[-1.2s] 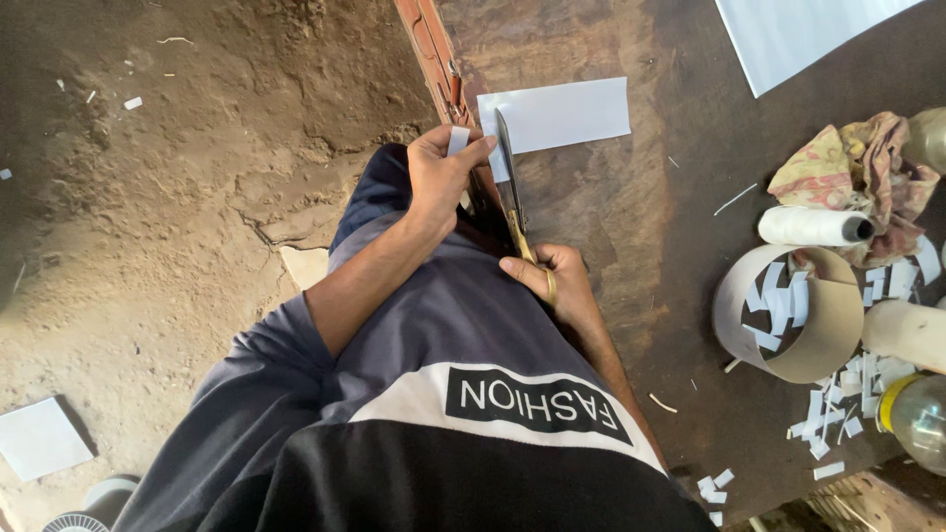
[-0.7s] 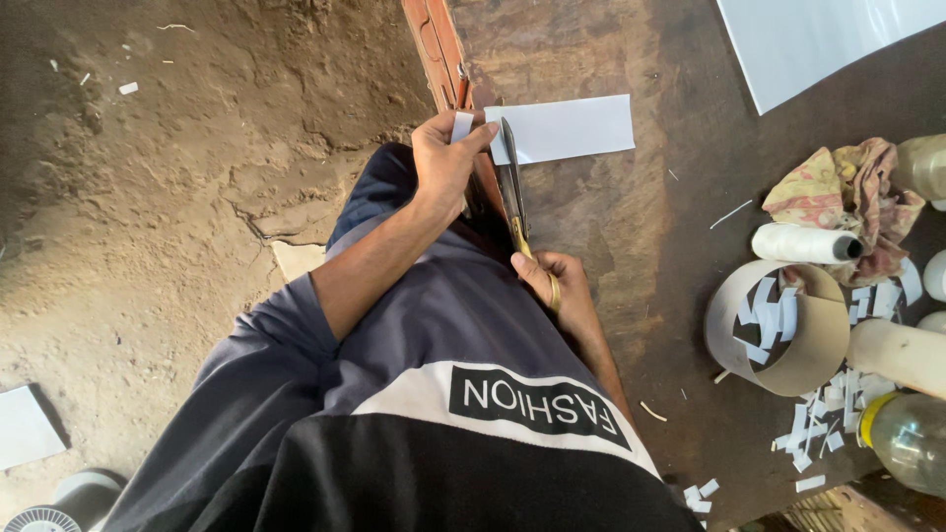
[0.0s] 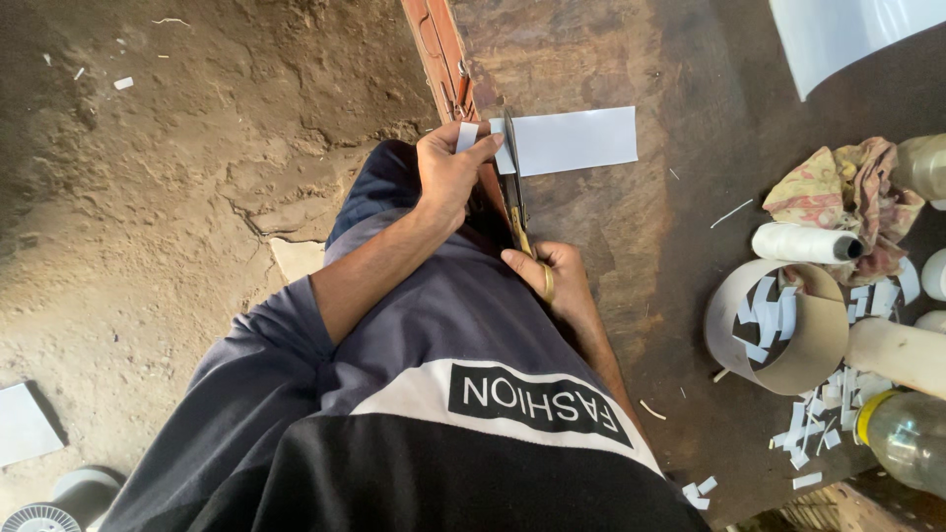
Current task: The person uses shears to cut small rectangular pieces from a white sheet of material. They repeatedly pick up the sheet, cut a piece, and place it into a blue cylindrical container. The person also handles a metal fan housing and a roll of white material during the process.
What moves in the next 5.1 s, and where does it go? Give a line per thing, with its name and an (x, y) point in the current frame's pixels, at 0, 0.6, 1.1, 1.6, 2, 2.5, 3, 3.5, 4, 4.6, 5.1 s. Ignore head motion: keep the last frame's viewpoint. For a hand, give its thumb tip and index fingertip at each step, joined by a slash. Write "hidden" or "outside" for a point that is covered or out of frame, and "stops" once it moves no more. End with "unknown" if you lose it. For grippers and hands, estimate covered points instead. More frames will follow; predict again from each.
brass-handled shears: (516, 214) (545, 197) (585, 148) (610, 149) (610, 152) (594, 172) (531, 207) (530, 203) (544, 223) (512, 205) (509, 199)
long glossy white sheet: (565, 140) (576, 133) (576, 133) (576, 133) (576, 133) (576, 133) (543, 112) (544, 109) (539, 107) (546, 107) (547, 111)
narrow white template strip: (501, 148) (505, 148) (522, 198) (541, 197) (540, 200) (514, 160) (499, 151) (487, 143) (483, 139) (490, 138) (494, 147)
bunch of small white rectangular pieces: (466, 137) (467, 133) (511, 175) (502, 188) (494, 188) (497, 164) (441, 149) (449, 133) (441, 127) (449, 128) (454, 136)
left hand: (498, 135)/(496, 128) (501, 137)/(496, 117) (535, 185)/(533, 187) (524, 164)/(518, 179) (518, 166)/(523, 175) (519, 169)/(515, 162) (461, 149)/(465, 131) (486, 136)/(475, 126) (482, 128)/(470, 121) (485, 126)/(477, 124) (491, 133)/(483, 133)
right hand: (509, 254)/(518, 275) (526, 240)/(532, 258) (526, 209)/(540, 197) (544, 201)/(558, 192) (543, 206)/(557, 196) (550, 221)/(555, 221) (521, 259)/(525, 270) (518, 255)/(522, 267) (576, 269)/(549, 287) (541, 242)/(520, 262) (525, 235)/(513, 259)

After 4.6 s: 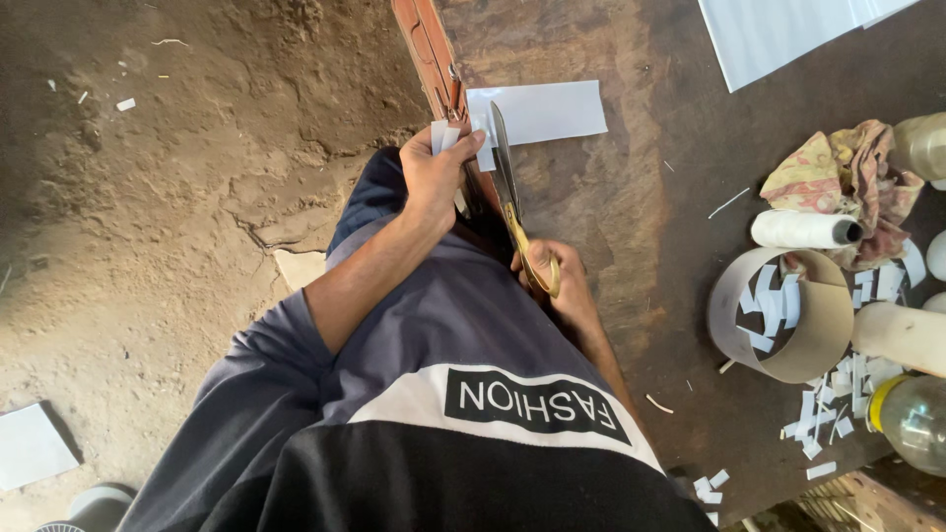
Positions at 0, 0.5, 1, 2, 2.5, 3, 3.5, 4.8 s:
brass-handled shears: (508, 211) (506, 205) (507, 208) (508, 212) (508, 212) (507, 213) (529, 192) (589, 132)
long glossy white sheet: (538, 114) (539, 118) (540, 122) (541, 129) (544, 136) (541, 137) (556, 133) (556, 133)
narrow white template strip: (485, 146) (489, 155) (490, 156) (484, 139) (488, 143) (488, 144) (496, 144) (524, 177)
bunch of small white rectangular pieces: (443, 137) (449, 145) (453, 147) (455, 134) (458, 140) (460, 138) (463, 137) (482, 175)
left hand: (479, 135)/(471, 133) (485, 142)/(477, 141) (487, 143)/(479, 144) (480, 130)/(479, 128) (484, 135)/(482, 137) (483, 137)/(482, 134) (492, 136)/(487, 135) (499, 151)/(509, 163)
right hand: (538, 247)/(519, 267) (522, 240)/(512, 264) (504, 250)/(517, 275) (514, 249)/(512, 272) (503, 247)/(514, 273) (495, 252)/(507, 272) (511, 241)/(517, 249) (525, 185)/(544, 175)

